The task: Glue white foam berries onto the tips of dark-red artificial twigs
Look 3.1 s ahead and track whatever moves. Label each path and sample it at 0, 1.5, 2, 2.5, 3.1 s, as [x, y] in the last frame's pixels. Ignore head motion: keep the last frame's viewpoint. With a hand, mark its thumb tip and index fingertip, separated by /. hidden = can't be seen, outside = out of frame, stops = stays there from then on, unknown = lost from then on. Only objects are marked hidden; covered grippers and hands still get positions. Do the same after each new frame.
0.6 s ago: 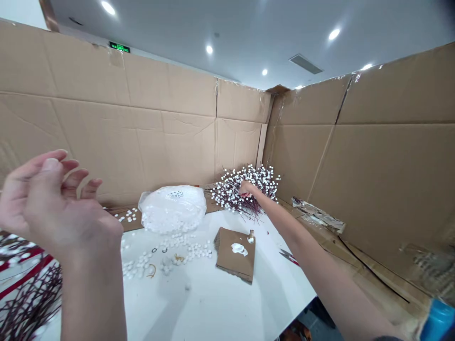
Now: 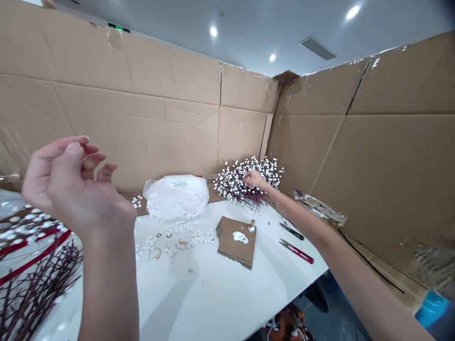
bare dark-red twig: hidden hidden hidden outside [201, 210]
left hand: [88, 157]/[78, 148] outside outside [60, 292]/[69, 310] [213, 249]/[212, 255]

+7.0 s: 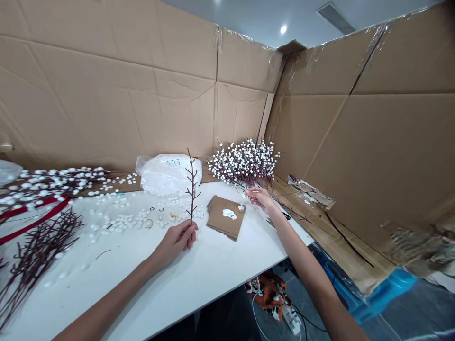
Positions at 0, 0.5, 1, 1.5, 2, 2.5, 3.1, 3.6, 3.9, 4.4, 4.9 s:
bare dark-red twig: [193, 188] [187, 188] [183, 191] [183, 190] [182, 192] [186, 190] [188, 190] stops
small cardboard glue applicator: [242, 206] [239, 169] [195, 193] [199, 196] [199, 200] [196, 202] [200, 196] [197, 199] [198, 198] [200, 197] [197, 201]
right hand: [246, 189]/[245, 192] [240, 176]/[236, 169] [201, 200]/[201, 195] [204, 202]/[202, 199] [203, 205]/[203, 203] [201, 208]/[199, 207] [206, 204]/[203, 202] [203, 207]/[199, 207] [205, 206]/[202, 206] [206, 204]/[203, 201] [203, 206]/[198, 204]

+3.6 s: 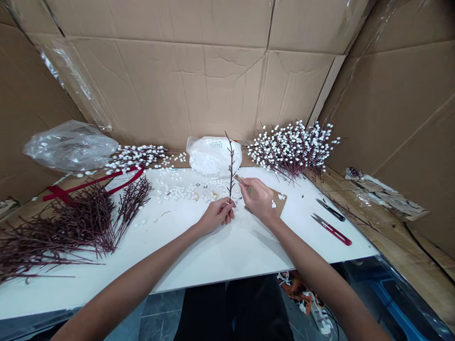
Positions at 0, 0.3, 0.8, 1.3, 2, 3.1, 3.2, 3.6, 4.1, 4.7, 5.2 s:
small cardboard glue applicator: [238, 178] [239, 177] [241, 176] [238, 179] [249, 169] [247, 170] [245, 171] [244, 172] [250, 168] stops
right hand: [243, 186]/[239, 185] [246, 185]/[243, 185] [247, 184]/[244, 181] [243, 185]/[239, 183] [253, 176]/[251, 172] [254, 179]/[250, 173] [253, 180]/[248, 174] [250, 180]/[245, 176] [256, 177]/[253, 171] stops

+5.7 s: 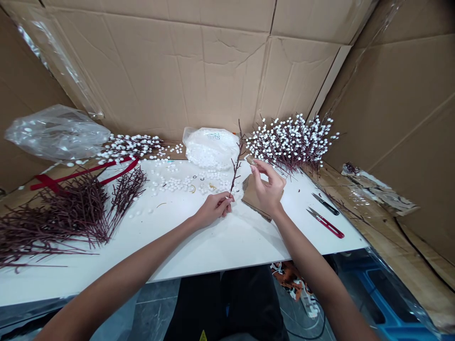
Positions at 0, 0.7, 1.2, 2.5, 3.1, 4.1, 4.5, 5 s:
bare dark-red twig: [237, 159] [238, 160] [239, 160] [241, 165] [243, 162] [245, 167] stops
small cardboard glue applicator: [250, 160] [250, 160] [256, 156] [256, 157] [264, 156] [270, 151] stops
right hand: [254, 168]/[252, 162] [255, 169]/[252, 162] [262, 165]/[259, 159] [260, 165]/[258, 160] [267, 163]/[267, 156] [273, 159]/[273, 153] stops

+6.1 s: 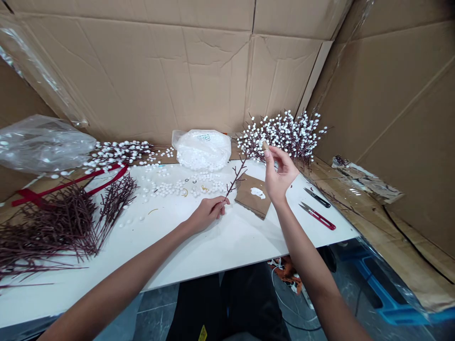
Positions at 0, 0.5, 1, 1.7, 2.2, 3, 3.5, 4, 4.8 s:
bare dark-red twig: [240, 169] [243, 169] [243, 170] [235, 169] [232, 169] [208, 157] [201, 154] [187, 138] [215, 28]
small cardboard glue applicator: [265, 145] [274, 144] [264, 147] [273, 150] [271, 184] [269, 186] stops
left hand: [223, 203]/[228, 207] [224, 204]/[229, 208] [224, 204]/[228, 209] [224, 201]/[227, 206] [224, 200]/[227, 205] [218, 196]/[223, 202] [217, 196]/[222, 203] [210, 189]/[213, 196] [171, 191]/[171, 190]
right hand: [269, 154]/[269, 148] [277, 153]/[277, 146] [268, 156]/[267, 149] [276, 151]/[274, 150] [267, 177]/[270, 178] [238, 175]/[237, 176] [203, 182]/[208, 183] [188, 168]/[194, 174] [216, 102]/[215, 109]

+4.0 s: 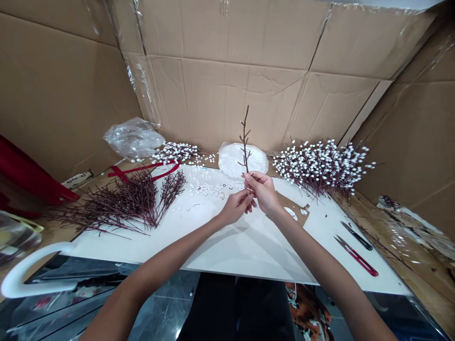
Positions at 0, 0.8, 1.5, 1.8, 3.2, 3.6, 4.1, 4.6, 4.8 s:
bare dark-red twig: [245, 150] [303, 83] [328, 78] [299, 86] [287, 76] [280, 79] [280, 81] [277, 85] [272, 91]
left hand: [253, 195]/[253, 202] [212, 189]/[212, 188] unknown
right hand: [245, 173]/[246, 180] [288, 130]/[282, 134] [311, 123]/[301, 130] [300, 130]/[293, 136] [304, 134]/[296, 149] [297, 135]/[298, 152] [301, 134]/[299, 151] [297, 137]/[295, 149] [295, 139]/[295, 152]

